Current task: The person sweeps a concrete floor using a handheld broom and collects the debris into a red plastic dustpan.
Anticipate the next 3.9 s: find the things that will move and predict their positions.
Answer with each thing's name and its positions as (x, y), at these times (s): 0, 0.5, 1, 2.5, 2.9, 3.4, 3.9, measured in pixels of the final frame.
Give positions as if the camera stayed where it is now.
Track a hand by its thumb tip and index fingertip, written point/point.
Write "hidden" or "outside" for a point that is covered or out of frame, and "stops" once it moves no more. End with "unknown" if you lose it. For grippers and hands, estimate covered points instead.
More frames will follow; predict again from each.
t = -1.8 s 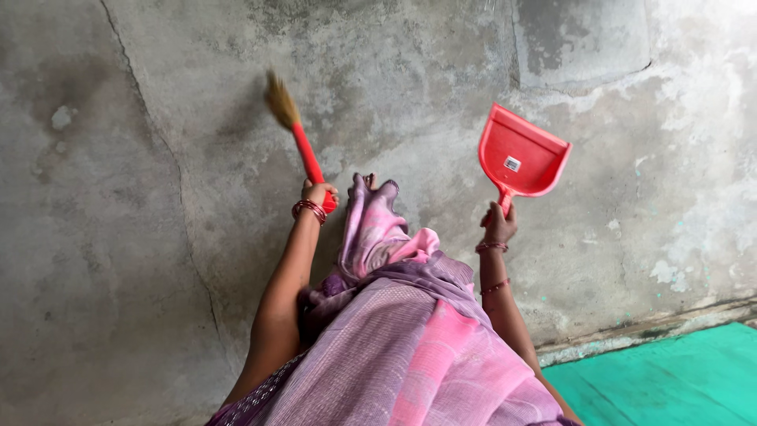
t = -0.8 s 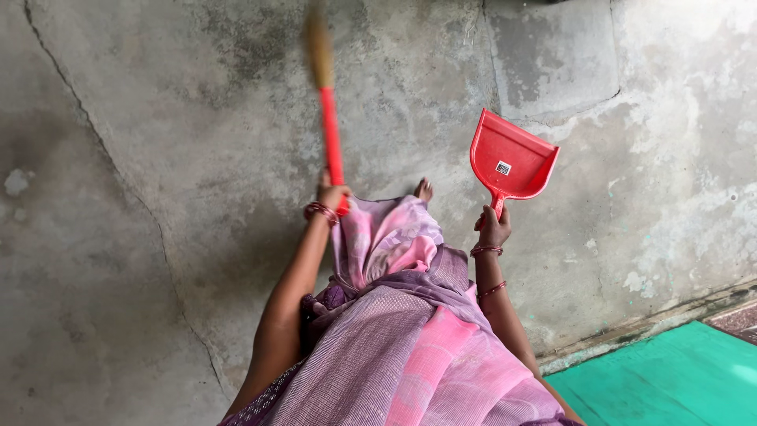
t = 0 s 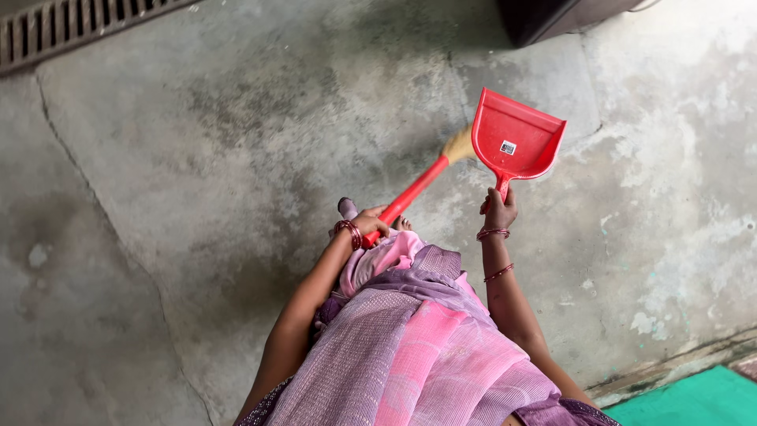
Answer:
grass broom with red handle: (436, 169) (370, 92) (496, 132) (563, 271) (561, 254) (649, 276) (567, 315)
red plastic dustpan: (516, 140) (570, 172) (578, 202) (550, 382) (530, 400) (535, 407) outside
left hand: (386, 233)/(391, 207) (378, 156)/(371, 142) (434, 157)/(449, 148) (500, 229)/(506, 229) (525, 228)/(524, 227) (582, 241)/(594, 240) (545, 275)/(545, 280)
right hand: (493, 189)/(498, 182) (532, 207)/(534, 205) (529, 220)/(536, 221) (511, 343)/(514, 351) (504, 352)/(503, 362) (516, 352)/(510, 365) (518, 382)/(512, 391)

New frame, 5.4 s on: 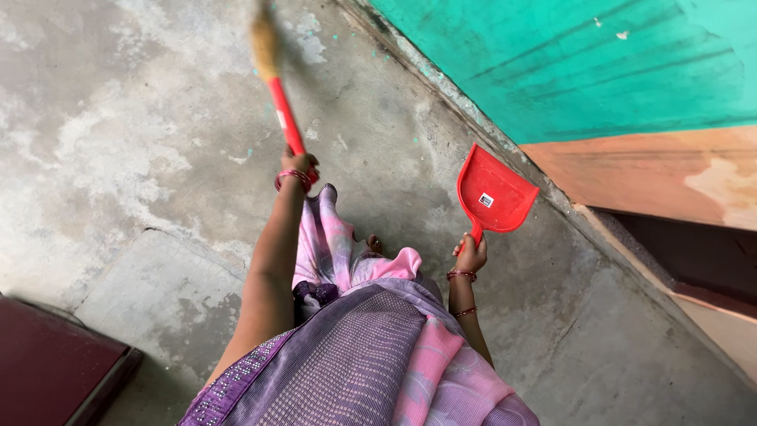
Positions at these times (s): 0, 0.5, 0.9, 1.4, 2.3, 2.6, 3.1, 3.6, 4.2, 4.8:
grass broom with red handle: (278, 92) (280, 126) (215, 173) (195, 72) outside outside outside outside outside outside
red plastic dustpan: (494, 194) (416, 98) (370, 75) (365, 7) outside outside outside outside outside outside
left hand: (313, 160)/(295, 140) (283, 220)/(267, 192) (242, 229)/(230, 215) (250, 166)/(222, 144) (214, 71)/(177, 64) (262, 35)/(242, 23) outside outside outside outside
right hand: (467, 233)/(474, 226) (407, 159)/(411, 148) (375, 142)/(376, 133) (370, 79)/(373, 66) outside outside outside outside outside outside

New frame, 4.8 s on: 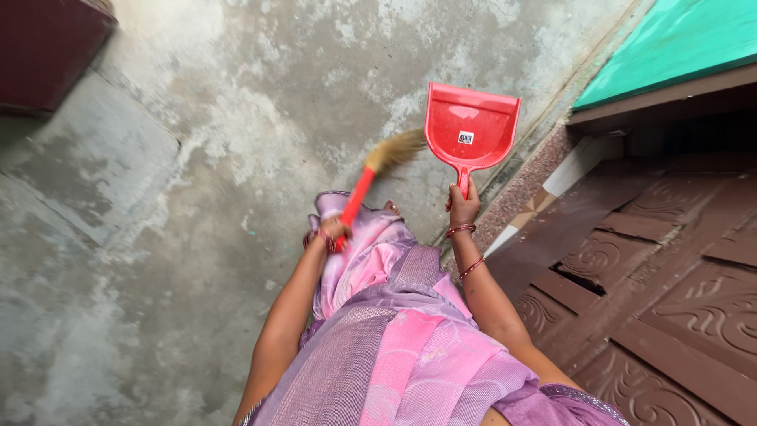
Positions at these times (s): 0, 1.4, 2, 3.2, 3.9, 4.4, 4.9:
grass broom with red handle: (365, 179) (411, 136) (357, 77) (247, 28) outside outside outside
red plastic dustpan: (470, 129) (505, 63) (487, 19) outside outside outside outside
left hand: (352, 232)/(350, 212) (440, 178)/(433, 171) (414, 160)/(383, 141) (331, 85)/(302, 79) (375, 8)/outside outside outside
right hand: (453, 184)/(464, 171) (501, 123)/(502, 114) (487, 85)/(489, 73) outside outside outside outside

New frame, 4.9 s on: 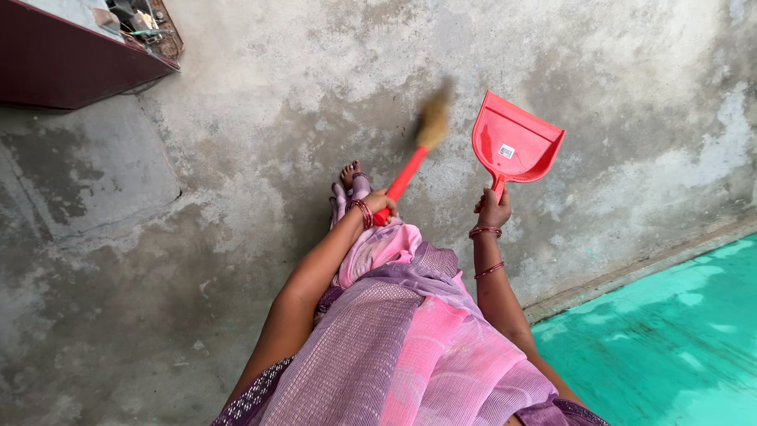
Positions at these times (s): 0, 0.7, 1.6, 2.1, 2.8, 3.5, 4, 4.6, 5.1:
grass broom with red handle: (419, 156) (272, 49) outside outside outside outside outside outside outside
red plastic dustpan: (515, 142) (489, 78) (575, 1) (615, 13) outside outside outside outside outside
left hand: (395, 211)/(398, 192) (321, 129)/(301, 110) (401, 77)/(392, 38) (457, 52)/(455, 44) outside outside outside outside outside
right hand: (488, 187)/(493, 181) (465, 133)/(472, 125) (534, 59)/(541, 53) (573, 57)/(581, 56) (609, 7)/(621, 7) outside outside outside outside

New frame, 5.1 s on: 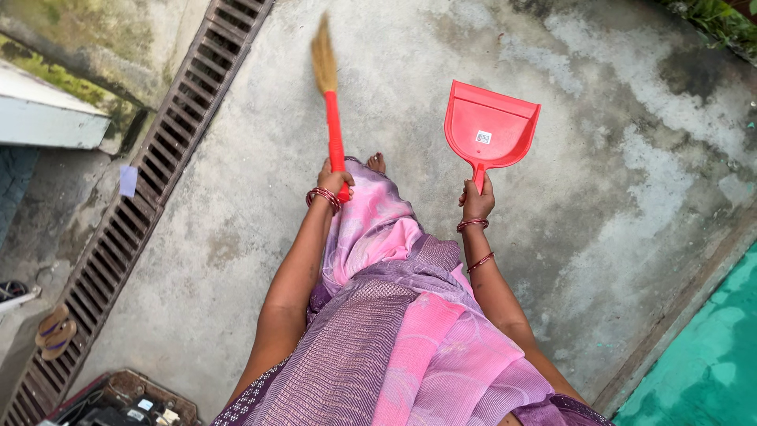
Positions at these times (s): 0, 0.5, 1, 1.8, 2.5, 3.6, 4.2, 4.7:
grass broom with red handle: (331, 105) (431, 101) outside outside (634, 61) (578, 45) (435, 60) outside
red plastic dustpan: (490, 128) (526, 103) (542, 50) (628, 58) (636, 63) (586, 17) outside outside
left hand: (349, 181)/(338, 156) (407, 154)/(410, 149) (389, 95)/(383, 62) (514, 29)/(522, 20) (607, 55)/(572, 70) (530, 17)/(528, 17) outside outside
right hand: (468, 181)/(480, 169) (495, 151)/(509, 144) (508, 100)/(520, 95) (585, 90)/(594, 91) (598, 68)/(594, 76) (525, 20)/(527, 50) outside/(414, 14) outside

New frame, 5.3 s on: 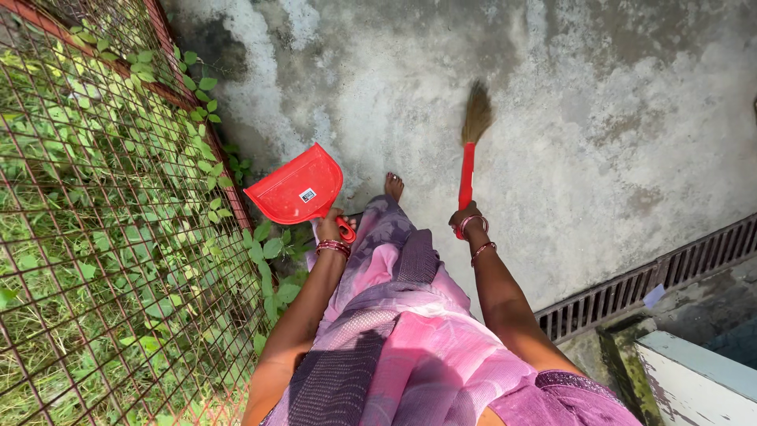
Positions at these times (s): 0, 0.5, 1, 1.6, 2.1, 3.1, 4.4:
grass broom with red handle: (468, 153) (356, 132) (521, 86) (375, 75) (488, 21) outside outside
red plastic dustpan: (298, 188) (311, 128) (329, 81) (333, 35) outside outside outside
left hand: (340, 209)/(337, 212) (347, 154)/(345, 160) (367, 125)/(363, 127) (368, 83)/(364, 89) (339, 30)/(338, 37) outside outside
right hand: (450, 220)/(462, 207) (429, 194)/(418, 166) (495, 144)/(511, 133) (431, 141)/(424, 114) (470, 82)/(486, 71) outside outside

